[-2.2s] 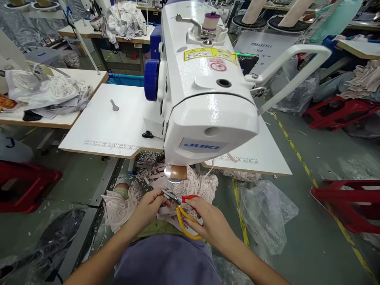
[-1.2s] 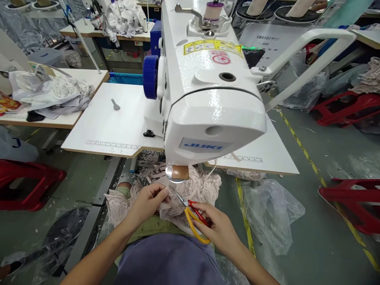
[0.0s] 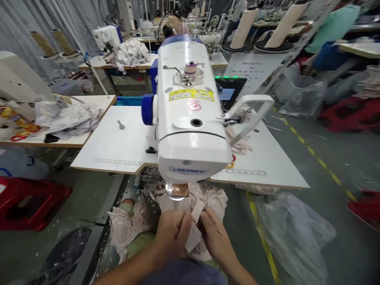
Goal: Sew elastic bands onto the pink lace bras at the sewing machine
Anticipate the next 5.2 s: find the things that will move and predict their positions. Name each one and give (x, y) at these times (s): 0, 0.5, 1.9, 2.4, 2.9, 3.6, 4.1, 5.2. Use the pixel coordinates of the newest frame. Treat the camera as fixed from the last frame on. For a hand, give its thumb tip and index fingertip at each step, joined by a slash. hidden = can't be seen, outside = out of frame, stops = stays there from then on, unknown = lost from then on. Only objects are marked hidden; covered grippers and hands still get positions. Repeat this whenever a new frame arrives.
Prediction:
pink lace bra with straps: (194, 231) (200, 210) (201, 212) (201, 213) (207, 213) (189, 214) (184, 237) (190, 252)
left hand: (190, 213)/(185, 232) (178, 198)/(180, 191) (173, 194)/(173, 191) (174, 194)/(175, 190) (181, 193)/(180, 190) (172, 201)/(174, 197) (175, 222)/(174, 224) (168, 224)/(170, 206)
right hand: (201, 211)/(188, 208) (188, 172)/(188, 173) (184, 170)/(180, 168) (184, 169)/(181, 167) (189, 168)/(189, 170) (197, 192)/(192, 193) (186, 252)/(180, 246) unknown

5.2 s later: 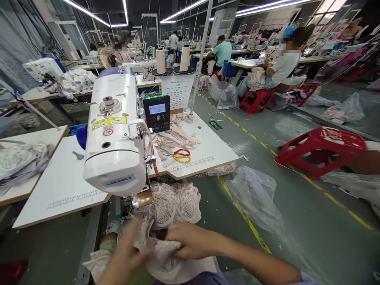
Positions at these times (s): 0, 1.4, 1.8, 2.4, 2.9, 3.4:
pink lace bra with straps: (166, 257) (164, 221) (153, 279) (158, 283) (157, 272) (155, 263)

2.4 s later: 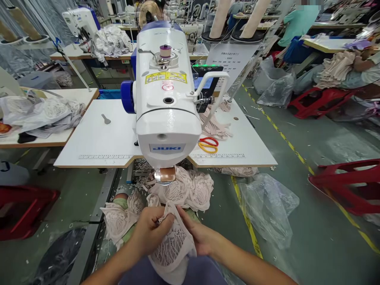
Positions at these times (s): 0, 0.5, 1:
pink lace bra with straps: (171, 245) (171, 237) (170, 229)
right hand: (177, 204)/(161, 226) (193, 191)/(189, 196) (172, 211)/(167, 213)

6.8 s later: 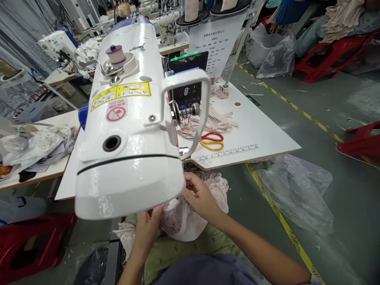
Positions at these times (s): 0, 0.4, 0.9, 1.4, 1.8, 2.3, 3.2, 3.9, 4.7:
pink lace bra with straps: (181, 218) (180, 219) (180, 217) (196, 238) (189, 269) (170, 256) (179, 257) (145, 233) (151, 244)
left hand: (159, 202)/(156, 190) (166, 201)/(155, 196) (163, 204)/(152, 195) (161, 223)/(163, 213) (143, 220)/(153, 231) (45, 223)/(43, 227) (168, 241)/(169, 251) (151, 234)/(155, 223) (155, 245)/(166, 251)
right hand: (180, 186)/(179, 183) (177, 195)/(178, 188) (175, 197)/(178, 186) (187, 209)/(182, 207) (188, 251)/(183, 246) (207, 245)/(207, 250) (170, 241)/(171, 243) (158, 235)/(156, 237) (186, 238)/(184, 243)

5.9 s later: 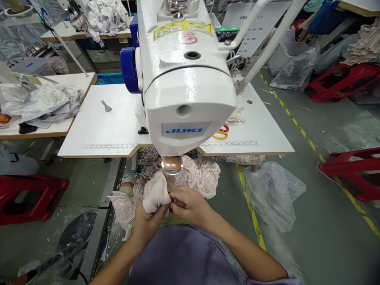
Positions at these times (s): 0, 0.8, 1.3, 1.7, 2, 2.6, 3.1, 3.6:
pink lace bra with straps: (156, 194) (160, 191) (164, 190) (165, 188) (164, 187) (160, 176) (161, 173) (167, 172)
left hand: (169, 203)/(171, 201) (173, 198)/(174, 202) (177, 198)/(176, 204) (176, 193)/(172, 201) (177, 188)/(176, 195) (151, 201)/(150, 168) (164, 184)/(169, 170) (169, 184)/(174, 163)
right hand: (174, 203)/(172, 207) (184, 199)/(185, 198) (182, 199)/(181, 196) (178, 196)/(176, 198) (179, 193)/(178, 197) (181, 172)/(181, 175) unknown

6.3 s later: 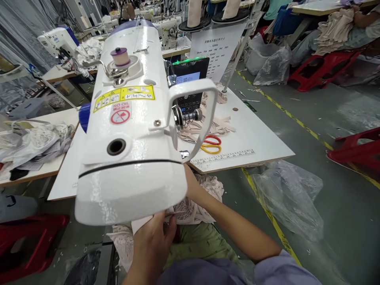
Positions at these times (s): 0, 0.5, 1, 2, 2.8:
pink lace bra with straps: (172, 214) (163, 209) (192, 245) (174, 238) (173, 231)
left hand: (167, 216)/(163, 195) (169, 219)/(147, 197) (180, 272)/(186, 251) (171, 232)/(177, 244) (166, 226)/(168, 236)
right hand: (166, 172)/(161, 171) (177, 179)/(176, 168) (190, 232)/(189, 238) (178, 232)/(174, 220) (208, 146)/(204, 141)

